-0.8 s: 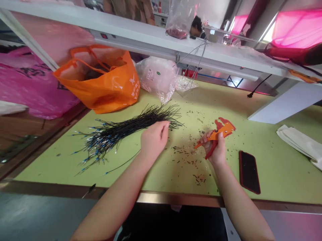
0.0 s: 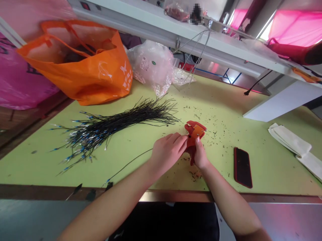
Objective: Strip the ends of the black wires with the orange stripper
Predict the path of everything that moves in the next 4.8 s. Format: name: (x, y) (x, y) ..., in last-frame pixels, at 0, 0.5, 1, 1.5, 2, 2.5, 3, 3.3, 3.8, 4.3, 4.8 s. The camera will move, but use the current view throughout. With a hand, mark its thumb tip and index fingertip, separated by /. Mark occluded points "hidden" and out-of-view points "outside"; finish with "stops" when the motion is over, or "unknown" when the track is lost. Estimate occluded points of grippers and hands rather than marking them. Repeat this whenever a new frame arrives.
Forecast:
orange wire stripper: (194, 135) (194, 136) (196, 136) (195, 137) (205, 134) (209, 132) (222, 129) (225, 128) (220, 129) (218, 128) (208, 131)
single black wire with blue tip: (146, 152) (147, 152) (149, 152) (149, 152) (149, 151) (153, 152) (177, 135) (168, 135) hidden hidden hidden
left hand: (184, 138)/(185, 139) (185, 139)/(186, 141) (186, 141)/(188, 143) (186, 142)/(188, 146) (185, 140)/(186, 141) (186, 139)/(186, 139) (179, 136)/(178, 137) (156, 139)/(155, 139) (113, 120)/(111, 120) (101, 124)/(101, 122) (184, 140)/(181, 136)
right hand: (198, 136)/(184, 140) (197, 137)/(185, 143) (198, 137)/(185, 147) (198, 139)/(188, 153) (196, 134)/(193, 140) (198, 131)/(198, 134) (213, 124)/(214, 128) (217, 123)/(217, 128) (212, 124)/(212, 128) (211, 124)/(210, 128) (207, 126)/(197, 132)

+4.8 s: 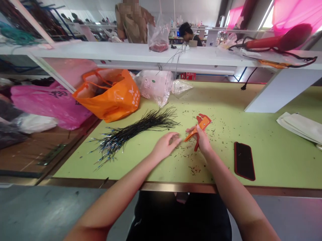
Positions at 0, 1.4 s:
orange wire stripper: (199, 128) (185, 137)
left hand: (180, 139)/(180, 136) (188, 143)/(179, 149)
right hand: (196, 124)/(191, 131) (236, 160)/(250, 155)

